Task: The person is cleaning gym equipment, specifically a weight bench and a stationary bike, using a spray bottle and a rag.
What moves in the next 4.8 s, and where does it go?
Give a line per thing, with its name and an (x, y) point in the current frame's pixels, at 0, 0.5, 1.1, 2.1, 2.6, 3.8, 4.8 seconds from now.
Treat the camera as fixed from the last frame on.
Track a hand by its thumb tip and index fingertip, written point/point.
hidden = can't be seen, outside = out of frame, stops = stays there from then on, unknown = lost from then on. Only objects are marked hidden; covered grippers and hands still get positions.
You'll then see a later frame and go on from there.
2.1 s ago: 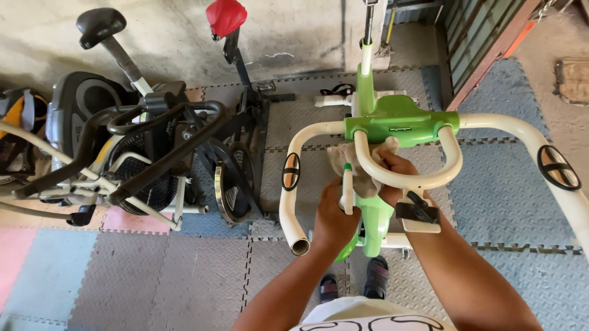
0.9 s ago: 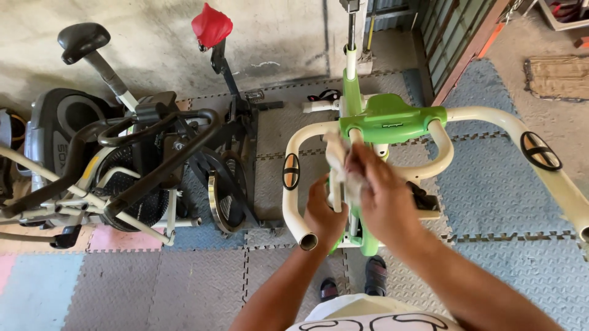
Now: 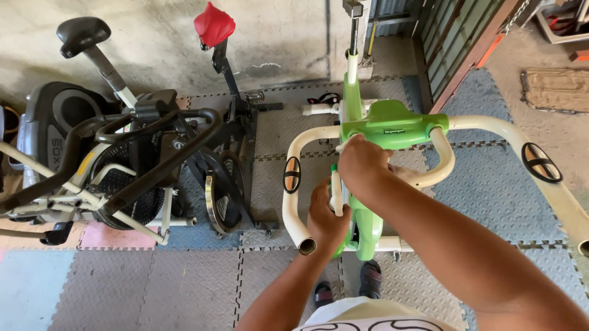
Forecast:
white spray bottle with green nozzle: (336, 191) (335, 198) (339, 192) (350, 186) (361, 185) (347, 191) (360, 192)
beige cleaning rag: (344, 147) (395, 164) (375, 174) (431, 107) (427, 151) (369, 176) (431, 170)
left hand: (345, 206)/(328, 178) (343, 212)/(327, 185) (348, 205)/(332, 177) (356, 199)/(344, 165) (366, 201)/(357, 166) (353, 205)/(340, 173) (364, 205)/(351, 170)
right hand: (350, 163)/(361, 138) (352, 152)/(361, 130) (379, 156)/(380, 175) (447, 91)/(440, 88) (434, 137)/(432, 140) (367, 165)/(364, 161) (440, 172)/(424, 162)

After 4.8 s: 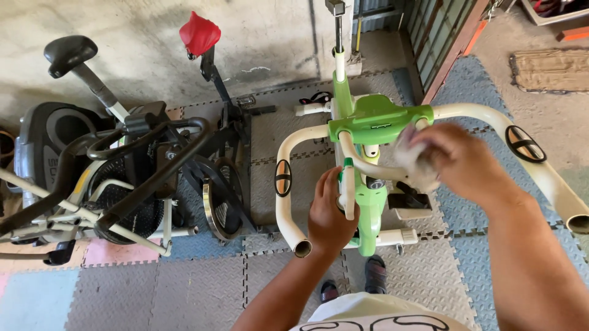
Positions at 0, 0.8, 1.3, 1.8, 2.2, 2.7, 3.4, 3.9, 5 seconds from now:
white spray bottle with green nozzle: (348, 188) (345, 174) (342, 167) (341, 165) (342, 169) (348, 180) (362, 195) (361, 192) (360, 203)
beige cleaning rag: (416, 161) (382, 118) (379, 111) (375, 119) (339, 123) (383, 110) (423, 137) (425, 157) (420, 168)
left hand: (353, 200)/(337, 167) (353, 188)/(336, 153) (349, 179)/(333, 145) (346, 176)/(331, 145) (347, 180)/(332, 148) (353, 192)/(339, 158) (366, 207)/(356, 172) (364, 199)/(353, 168) (366, 215)/(352, 179)
right hand: (425, 162)/(408, 153) (386, 114)/(383, 110) (382, 108)/(382, 110) (369, 132)/(379, 123) (352, 124)/(332, 113) (387, 116)/(375, 113) (436, 146)/(420, 127) (438, 135)/(431, 140) (436, 171)/(422, 157)

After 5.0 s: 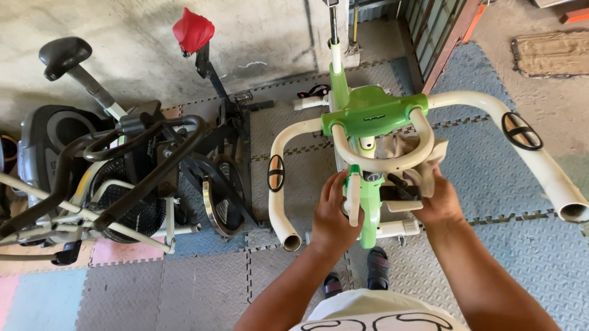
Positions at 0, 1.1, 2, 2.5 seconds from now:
beige cleaning rag: (414, 158) (371, 148) (366, 124) (378, 124)
left hand: (359, 207)/(344, 171) (357, 203)/(342, 167) (348, 200)/(333, 169) (356, 205)/(343, 171)
right hand: (430, 162)/(416, 148) (382, 181)/(372, 173) (365, 149)/(366, 141) (385, 139)/(391, 133)

